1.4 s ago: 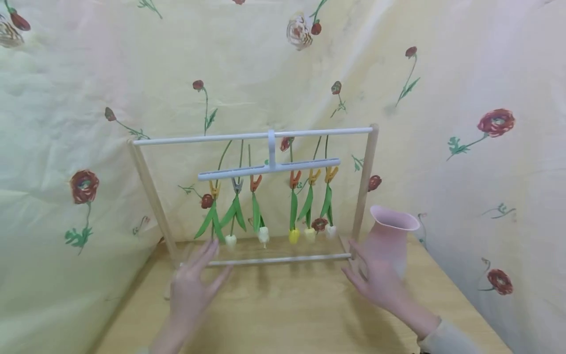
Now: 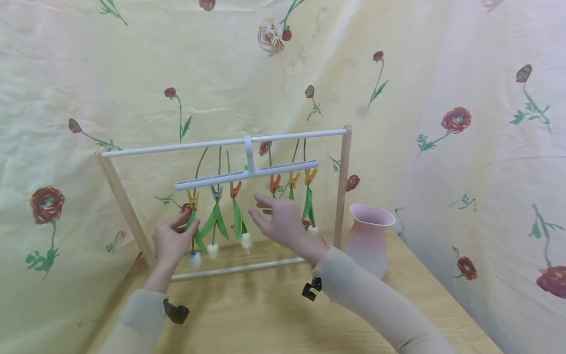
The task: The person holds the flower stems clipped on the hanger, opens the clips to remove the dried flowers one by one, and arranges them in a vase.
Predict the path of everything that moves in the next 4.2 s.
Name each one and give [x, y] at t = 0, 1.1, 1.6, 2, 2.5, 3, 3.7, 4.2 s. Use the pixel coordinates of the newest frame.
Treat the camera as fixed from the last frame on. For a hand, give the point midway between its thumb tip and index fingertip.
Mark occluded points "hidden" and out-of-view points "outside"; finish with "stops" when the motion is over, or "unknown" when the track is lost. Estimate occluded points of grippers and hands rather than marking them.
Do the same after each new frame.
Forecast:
pale blue tulip: [194, 220] [195, 221] [197, 228] [197, 227] [190, 244] [175, 315] [228, 296] [243, 284]
left hand: [203, 215] [205, 217] [209, 223] [208, 220] [201, 242] [189, 315] [241, 300] [252, 290]
right hand: [259, 204] [211, 198] [200, 202] [198, 202] [202, 199] [198, 201] [205, 210] [264, 267]

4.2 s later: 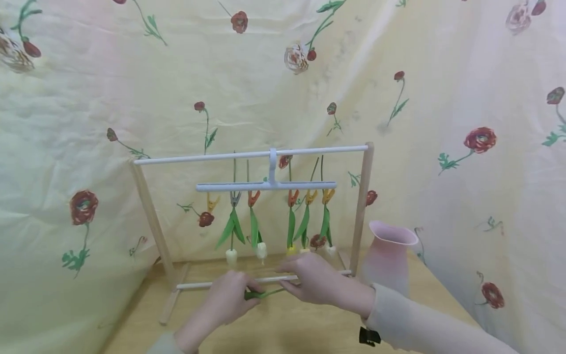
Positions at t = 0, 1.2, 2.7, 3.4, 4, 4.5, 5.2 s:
pale blue tulip: [263, 294] [282, 272] [404, 163] [389, 192] [383, 204] [382, 221] [382, 227]
left hand: [271, 300] [275, 271] [240, 238] [242, 241] stops
right hand: [283, 278] [316, 267] [412, 174] [400, 205] [396, 218] [395, 219] [351, 198]

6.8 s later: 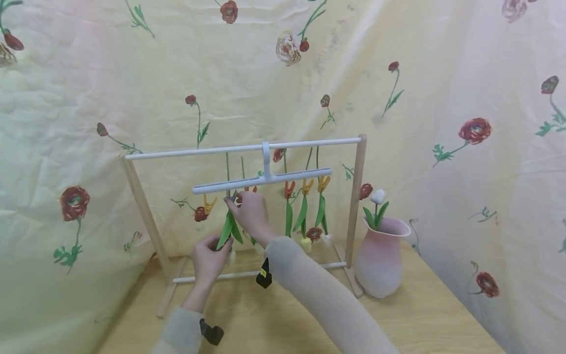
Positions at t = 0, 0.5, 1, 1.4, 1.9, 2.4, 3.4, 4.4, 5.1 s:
cream tulip: [230, 214] [230, 215] [228, 222] [221, 231] [208, 260] [208, 298] [244, 292] [261, 287] [265, 284]
left hand: [239, 239] [240, 240] [236, 247] [226, 256] [199, 283] [189, 313] [229, 302] [245, 294] [247, 293]
right hand: [238, 204] [237, 201] [235, 200] [232, 201] [234, 202] [237, 203] [245, 201] [271, 264] [283, 281]

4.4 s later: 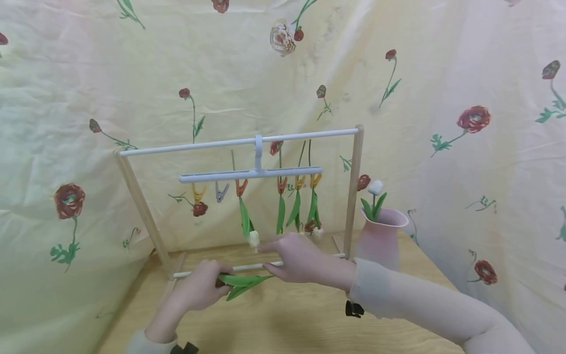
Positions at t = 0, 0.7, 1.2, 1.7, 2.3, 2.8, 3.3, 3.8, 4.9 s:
cream tulip: [259, 280] [263, 278] [267, 275] [271, 276] [278, 270] [287, 255] [304, 232] [321, 204] [389, 151]
left hand: [244, 288] [246, 286] [247, 284] [251, 285] [255, 270] [247, 249] [240, 233] [247, 223] [248, 221]
right hand: [269, 258] [281, 275] [284, 278] [288, 277] [294, 270] [307, 255] [324, 236] [341, 210] [396, 158]

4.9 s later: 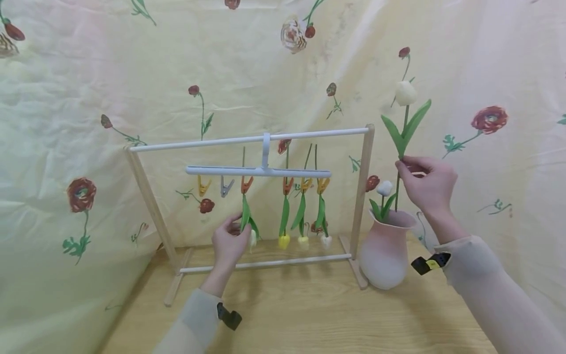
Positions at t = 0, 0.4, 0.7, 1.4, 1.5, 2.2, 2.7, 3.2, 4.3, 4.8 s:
cream tulip: [402, 151] [402, 160] [399, 168] [393, 190] [391, 193] [385, 210] [388, 215] [390, 219] stops
right hand: [408, 159] [410, 167] [407, 176] [402, 202] [401, 204] [398, 210] [405, 201] [405, 178] [363, 169] [351, 177]

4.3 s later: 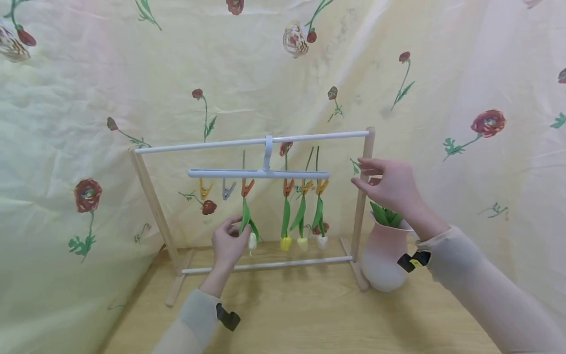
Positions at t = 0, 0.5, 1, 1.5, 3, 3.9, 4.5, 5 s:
right hand: [363, 171] [352, 179] [345, 184] [335, 187] [298, 208] [284, 210] [278, 205] [274, 203]

